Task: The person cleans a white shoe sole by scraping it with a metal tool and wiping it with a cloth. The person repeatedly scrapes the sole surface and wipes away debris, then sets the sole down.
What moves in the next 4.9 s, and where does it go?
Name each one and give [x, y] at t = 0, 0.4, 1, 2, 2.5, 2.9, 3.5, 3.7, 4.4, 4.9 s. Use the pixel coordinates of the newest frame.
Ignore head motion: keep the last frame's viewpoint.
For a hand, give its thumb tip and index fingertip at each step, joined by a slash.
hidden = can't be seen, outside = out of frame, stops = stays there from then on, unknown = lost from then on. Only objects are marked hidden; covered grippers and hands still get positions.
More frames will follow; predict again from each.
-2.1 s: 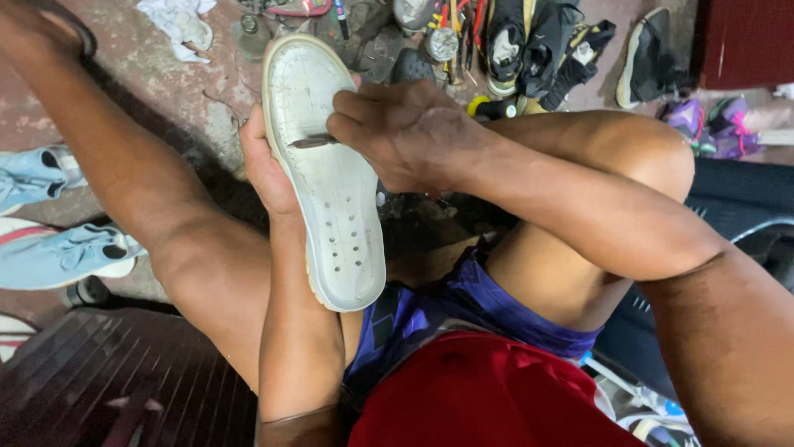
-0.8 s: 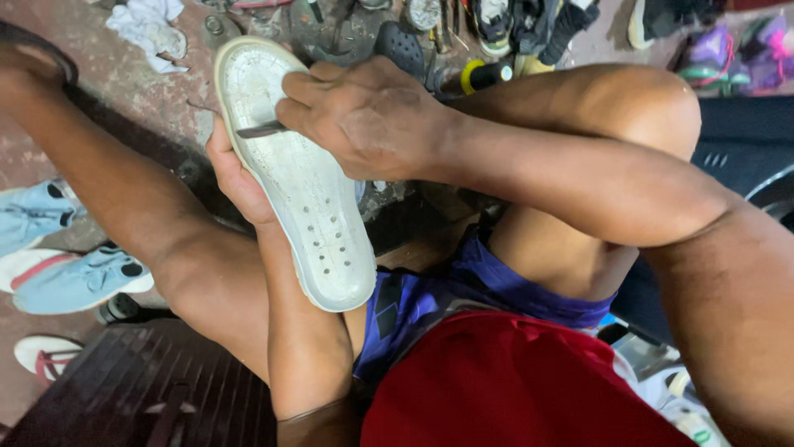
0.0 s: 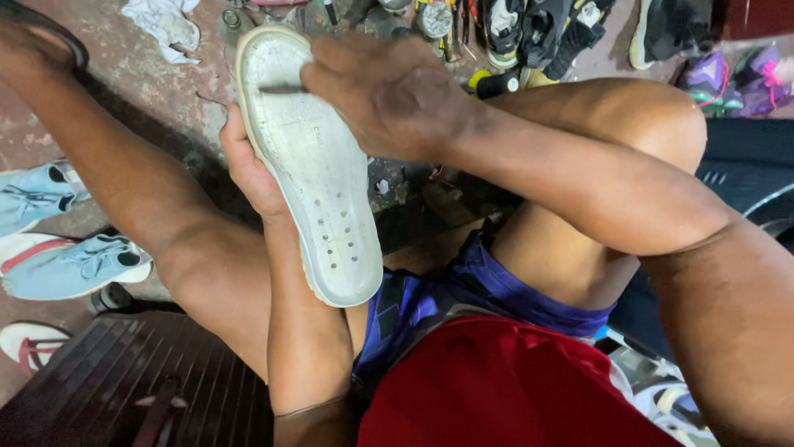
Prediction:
white shoe sole: [311, 168] [310, 168] [312, 169] [307, 157] [306, 171] [301, 170] [303, 171] [301, 164] [281, 153] [281, 154]
metal scraping tool: [288, 89] [286, 77] [291, 70] [278, 88] [297, 105] [285, 152] [292, 155] [290, 157] stops
left hand: [230, 109]/[282, 80] [228, 112]/[282, 76] [216, 110]/[275, 69] [217, 109]/[274, 63] [216, 110]/[274, 57] [216, 109]/[272, 50] [208, 110]/[267, 49] [202, 114]/[263, 52] [172, 114]/[231, 39] [172, 113]/[227, 41]
right hand: [329, 113]/[322, 95] [330, 110]/[326, 87] [338, 94]/[327, 55] [319, 106]/[305, 89] [339, 108]/[331, 92] [331, 145]/[321, 133] [332, 153]/[333, 142] [331, 156]/[329, 147] [325, 179]/[328, 151] [326, 182]/[326, 157]

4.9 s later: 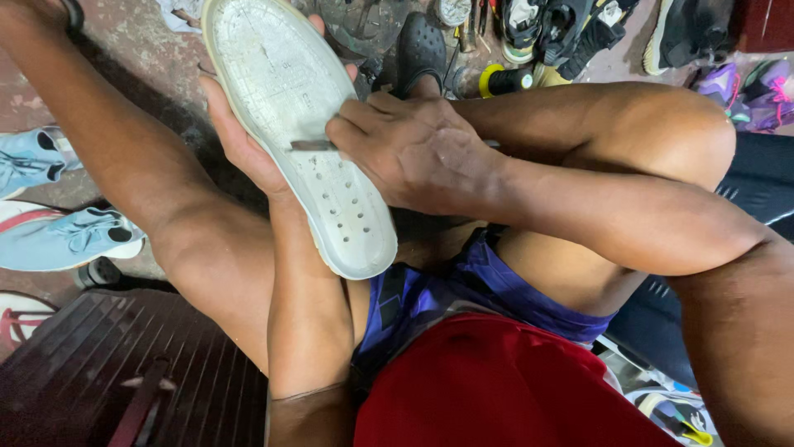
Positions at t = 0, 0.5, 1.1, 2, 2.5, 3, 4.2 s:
white shoe sole: [301, 137] [305, 136] [293, 135] [274, 140] [271, 139] [298, 101] [341, 91]
metal scraping tool: [315, 145] [315, 147] [323, 158] [338, 91] hidden hidden hidden
left hand: [195, 85]/[256, 14] [198, 91]/[252, 20] [185, 94]/[239, 17] [148, 98]/[212, 19] [156, 101]/[205, 13] [212, 49]/outside [312, 48]/[288, 47]
right hand: [348, 168]/[351, 142] [344, 165]/[350, 141] [356, 169]/[357, 147] [369, 105]/[392, 91] outside outside [479, 70]/[478, 63]

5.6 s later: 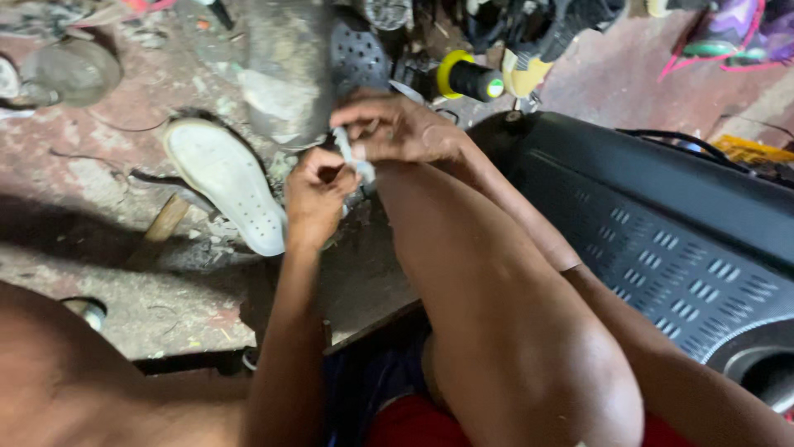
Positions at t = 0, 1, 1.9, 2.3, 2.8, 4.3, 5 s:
small white cloth: [354, 158] [337, 122] hidden hidden [330, 111] [353, 106] [358, 102]
small glass bottle: [69, 72] [69, 72] [69, 72] [114, 101] [301, 177] [76, 109] [82, 100]
left hand: [354, 166]/[343, 170] [317, 143]/[294, 132] [133, 111]/[11, 99] [154, 115]/[61, 90] [323, 191]/[279, 151] [128, 109]/[21, 99] [126, 131]/[97, 121]
right hand: [356, 150]/[338, 128] [314, 129]/[306, 126] [351, 109]/[339, 112] [376, 115]/[349, 85] [319, 120]/[307, 104] [330, 115]/[324, 119] [338, 112]/[327, 117]

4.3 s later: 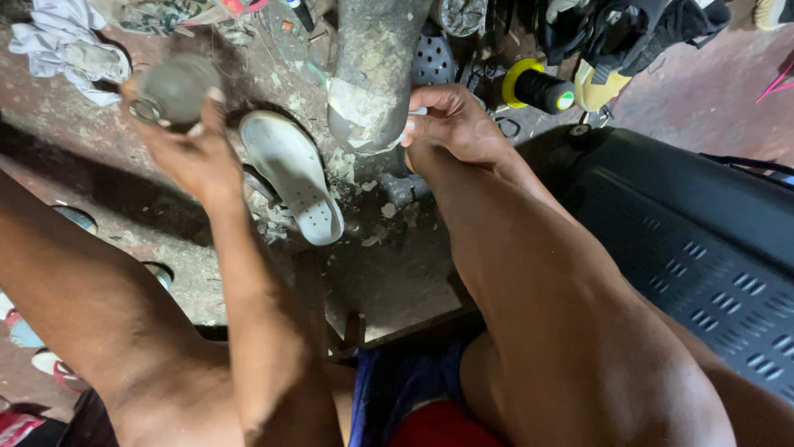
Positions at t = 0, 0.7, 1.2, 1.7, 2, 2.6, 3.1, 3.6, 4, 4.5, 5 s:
white shoe sole: [293, 176] [293, 176] [318, 217] outside outside outside outside outside outside outside outside
small white cloth: [418, 113] [425, 111] [440, 168] outside outside hidden hidden outside outside outside outside
left hand: [221, 99]/[139, 84] [215, 118]/[192, 106] [277, 198]/[273, 192] outside outside outside outside outside outside outside outside
right hand: [405, 124]/[397, 127] [410, 121]/[399, 124] [452, 161]/[438, 157] outside unknown

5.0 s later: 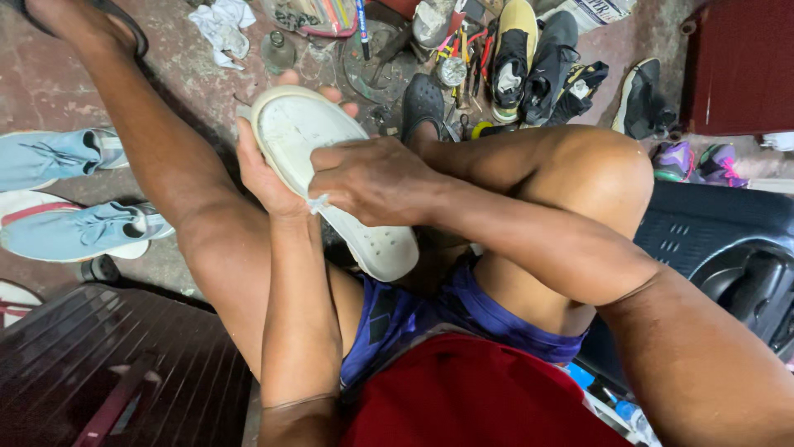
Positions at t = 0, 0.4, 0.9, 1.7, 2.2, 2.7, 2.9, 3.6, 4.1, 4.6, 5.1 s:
white shoe sole: [333, 183] [344, 178] [351, 167] [356, 174] [353, 164] [342, 167] [355, 170] [351, 169] [337, 162] [327, 142] [325, 155]
small white cloth: [318, 202] [287, 153] [317, 112] [280, 120] [288, 111] [310, 125] [297, 103] [286, 104] [278, 147] [284, 149] [289, 151]
left hand: [234, 123]/[288, 75] [246, 116]/[298, 71] [243, 123]/[274, 73] [251, 129]/[288, 84] [257, 132]/[285, 84] [231, 125]/[265, 71] [252, 131]/[286, 83] [253, 128]/[290, 81] [228, 119]/[263, 63] [230, 130]/[249, 79] [225, 134]/[253, 82]
right hand: [326, 199]/[312, 191] [301, 163]/[292, 150] [313, 112]/[313, 91] [286, 132]/[279, 114] [292, 119]/[287, 98] [302, 134]/[299, 109] [297, 113]/[299, 90] [288, 113]/[290, 95] [285, 146]/[267, 133] [294, 93]/[287, 64] [291, 99]/[293, 81]

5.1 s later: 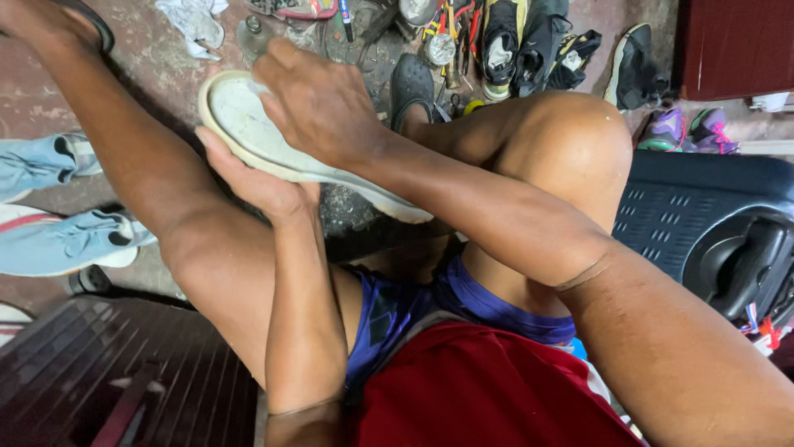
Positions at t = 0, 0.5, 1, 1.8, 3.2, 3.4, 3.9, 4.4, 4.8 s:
white shoe sole: [310, 149] [322, 161] [328, 151] [322, 163] [306, 160] [320, 166] [312, 160] [308, 170] [315, 178]
small white cloth: [269, 147] [275, 149] [259, 104] [249, 116] [264, 164] [245, 120] [264, 132] [285, 146] [254, 135]
left hand: [201, 131]/[228, 74] [206, 132]/[239, 69] [221, 123]/[250, 68] [214, 109]/[256, 54] [192, 118]/[237, 62] [202, 114]/[253, 78] [200, 110]/[251, 58] [192, 115]/[235, 66] [206, 122]/[253, 72]
right hand: [269, 91]/[270, 72] [279, 151]/[257, 146] [264, 113]/[246, 95] [263, 129]/[239, 102] [273, 165]/[252, 152] [264, 134]/[243, 119] [301, 175]/[291, 171] [293, 161]/[266, 136] [274, 165]/[239, 138]

